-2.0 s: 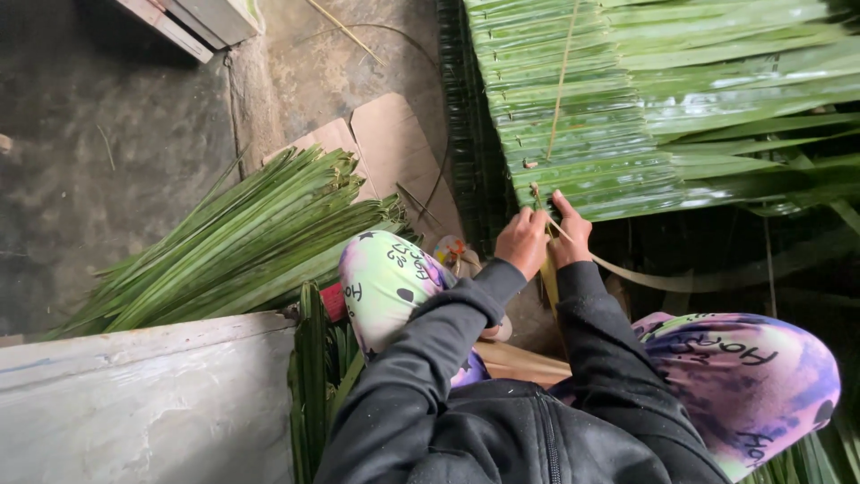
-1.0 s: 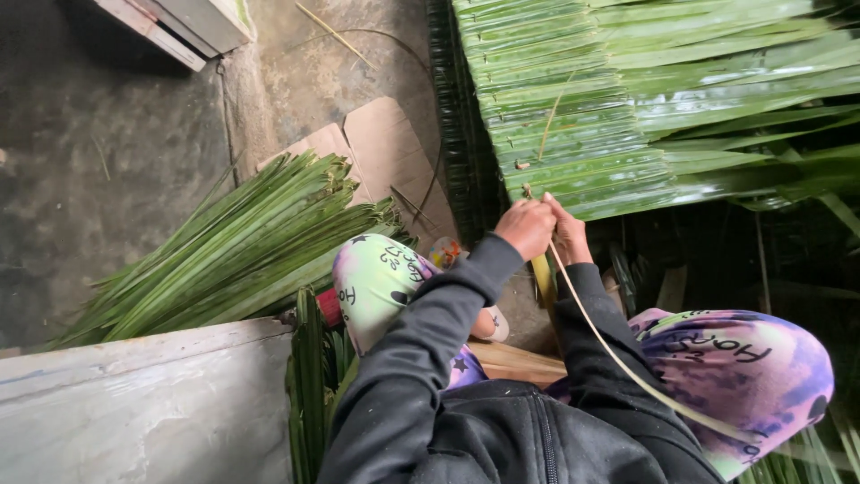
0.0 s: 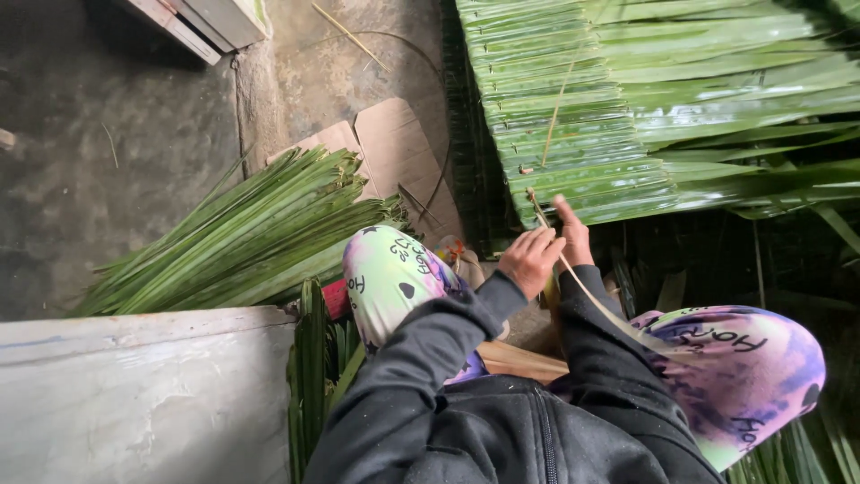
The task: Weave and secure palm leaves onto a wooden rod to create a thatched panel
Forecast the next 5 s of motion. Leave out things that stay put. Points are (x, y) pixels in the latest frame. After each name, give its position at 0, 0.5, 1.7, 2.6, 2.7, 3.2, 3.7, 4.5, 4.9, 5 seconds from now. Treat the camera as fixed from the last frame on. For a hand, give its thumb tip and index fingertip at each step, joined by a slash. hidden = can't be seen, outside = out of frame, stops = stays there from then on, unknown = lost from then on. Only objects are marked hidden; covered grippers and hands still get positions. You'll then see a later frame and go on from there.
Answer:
green palm leaves: hidden hidden (398, 305) (239, 297) (185, 332) (295, 306) (291, 316) (293, 302) (330, 325) (327, 297)
thin tan binding strip: (598, 305) (603, 273) stops
thatched leaf panel on wooden rod: (601, 113) (611, 106) (603, 133) stops
left hand: (561, 249)/(561, 238) (515, 295)/(519, 273) (338, 349)/(334, 343) (271, 362)/(260, 352) (201, 395)/(190, 383) (317, 345)/(302, 344) (320, 354)/(303, 354) (318, 348)/(317, 331) (288, 333)/(275, 321) (226, 339)/(199, 322)
right hand: (555, 193)/(554, 209) (572, 195)/(574, 206) (550, 275)/(545, 247) outside/(456, 424) (468, 460)/(426, 411) (431, 389)/(399, 385) (423, 378)/(398, 360) (410, 333)/(399, 302) (372, 254)/(379, 245) (412, 217)/(420, 210)

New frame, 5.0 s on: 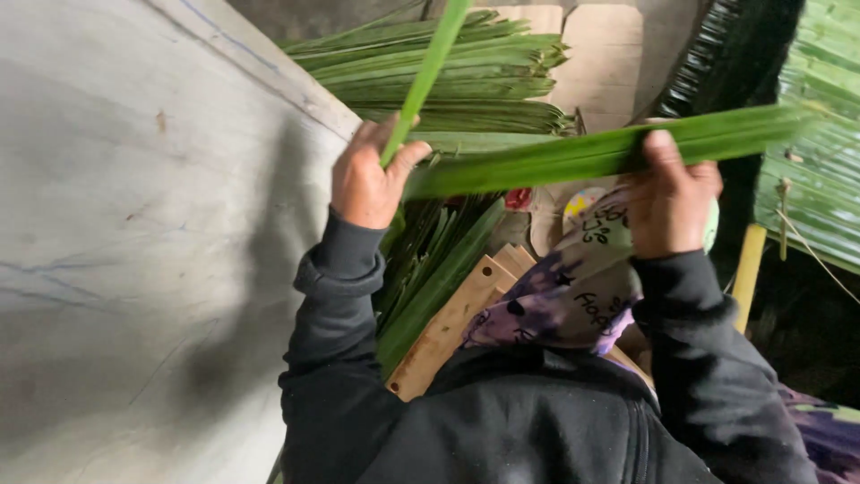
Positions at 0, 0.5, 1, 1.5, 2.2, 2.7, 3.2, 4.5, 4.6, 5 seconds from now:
green palm leaves: (537, 165) (528, 155) (585, 182) (608, 173) (594, 182) (746, 273) (702, 292) (722, 247) stops
left hand: (431, 150)/(409, 122) (471, 178)/(466, 140) (508, 211)/(516, 176) (510, 209)/(509, 181) (512, 208)/(514, 182) (664, 161)/(687, 163) (664, 261)/(675, 250) (688, 225)/(688, 211) (689, 225)/(689, 211) (703, 226)/(699, 210)
right hand: (658, 135)/(668, 133) (683, 145)/(691, 138) (658, 142)/(657, 170) (642, 164)/(636, 163) (643, 170)/(635, 166) (763, 321)/(773, 316) (775, 323)/(764, 339) (792, 257)/(781, 269) (776, 251)/(766, 264) (736, 243)/(731, 258)

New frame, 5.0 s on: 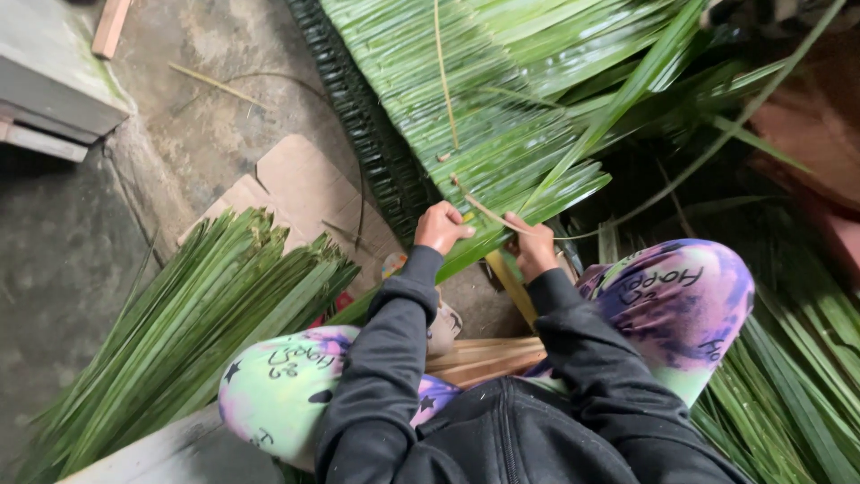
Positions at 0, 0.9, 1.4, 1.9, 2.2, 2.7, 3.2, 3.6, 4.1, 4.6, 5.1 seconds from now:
green palm leaves: (497, 229) (489, 245) stops
right hand: (509, 214)/(519, 221) (502, 241)/(513, 239) (505, 235)/(514, 237) (505, 233)/(513, 239) (506, 233)/(513, 240) (507, 232)/(517, 241) (511, 226)/(521, 231) (512, 223)/(523, 228) (512, 225)/(521, 230) (507, 220)/(516, 221) (507, 220)/(516, 222)

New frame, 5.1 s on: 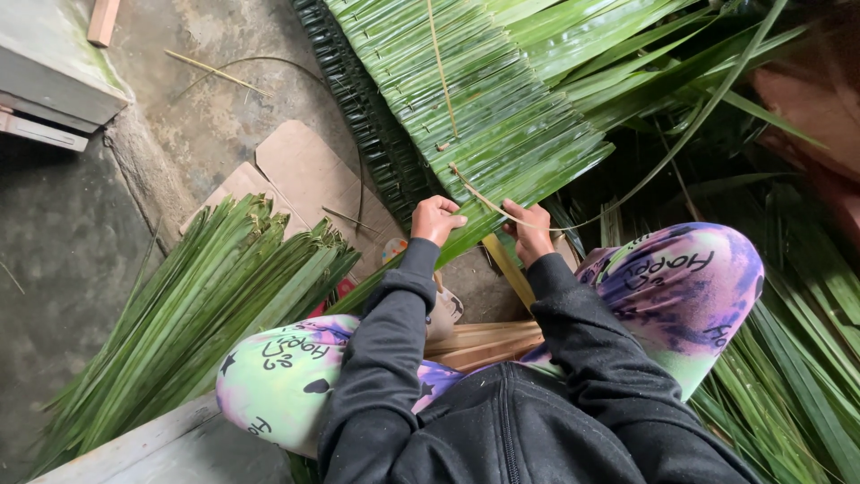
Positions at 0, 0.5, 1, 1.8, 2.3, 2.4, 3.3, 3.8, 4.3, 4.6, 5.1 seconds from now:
green palm leaves: (485, 221) (483, 221) (483, 220) (483, 221) (483, 220) (482, 220) (529, 193) (533, 193) (524, 203) (523, 204) (541, 206)
left hand: (463, 220)/(456, 211) (463, 220)/(456, 212) (463, 220)/(457, 213) (464, 221)/(457, 214) (465, 221)/(457, 213) (465, 221)/(457, 214) (475, 209)/(463, 213) (484, 207)/(464, 210) (480, 211)/(460, 212) (483, 210)/(466, 210) (477, 207)/(476, 217)
right hand: (505, 200)/(514, 202) (504, 201)/(510, 205) (503, 200)/(508, 205) (501, 203)/(506, 208) (500, 205)/(505, 210) (500, 205)/(505, 211) (497, 204)/(507, 207) (503, 203)/(511, 214) (532, 175)/(549, 193) (527, 176)/(535, 188) (538, 179)/(550, 199)

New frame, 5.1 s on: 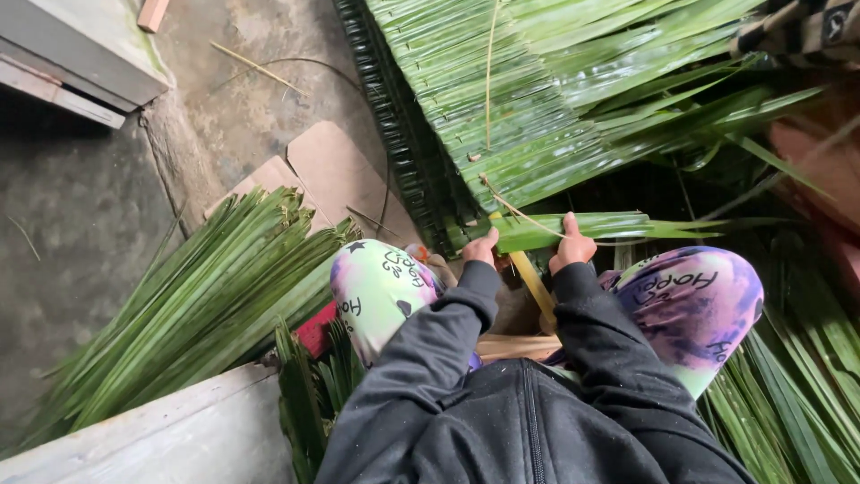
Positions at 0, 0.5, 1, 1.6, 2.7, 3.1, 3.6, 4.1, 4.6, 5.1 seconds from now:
green palm leaves: (564, 229) (556, 217) (553, 211) (556, 211) (550, 202) (551, 203) (561, 204) stops
thin tan binding strip: (605, 243) (605, 243) (605, 243) (605, 243) (605, 243) (605, 243) (605, 243) (615, 266) (621, 266) (618, 283)
left hand: (501, 223)/(498, 233) (496, 216)/(491, 222) (491, 218)/(490, 223) (492, 219)/(492, 222) (499, 218)/(490, 222) (498, 216)/(488, 217) (501, 214)/(492, 213) (490, 188)/(492, 183) (492, 193)/(494, 196) (498, 200)/(496, 199)
right hand: (564, 201)/(573, 223) (568, 194)/(572, 214) (564, 190)/(565, 206) (570, 190)/(567, 207) (555, 188)/(568, 194) (557, 178)/(573, 187) (525, 191)/(531, 207) (515, 199)/(527, 213) stops

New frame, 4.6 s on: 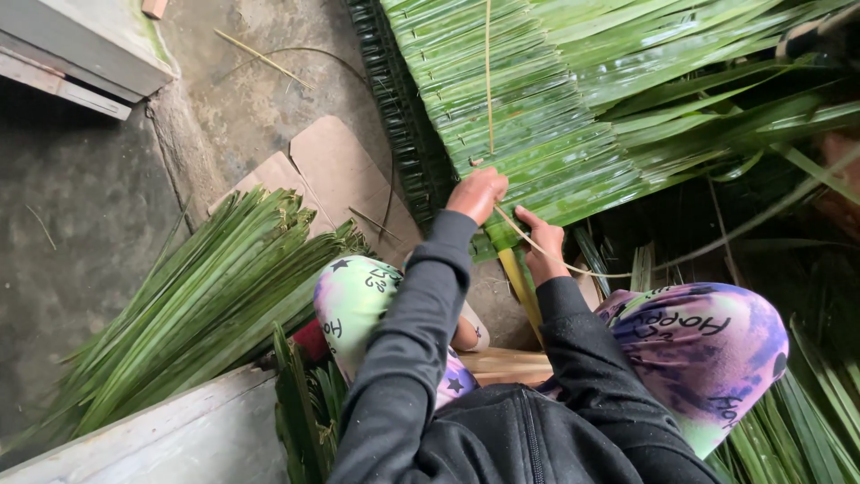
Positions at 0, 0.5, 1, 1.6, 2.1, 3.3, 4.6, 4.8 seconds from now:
thin tan binding strip: (605, 274) (604, 291) (604, 268) (610, 274) (598, 306) (590, 257) (605, 333) (596, 336)
left hand: (492, 194)/(493, 197) (498, 201)/(496, 199) (498, 199)/(494, 197) (479, 202)/(489, 201) (492, 219)/(502, 198) (463, 90)/(465, 102) (505, 213)/(499, 213) (508, 216)/(504, 215)

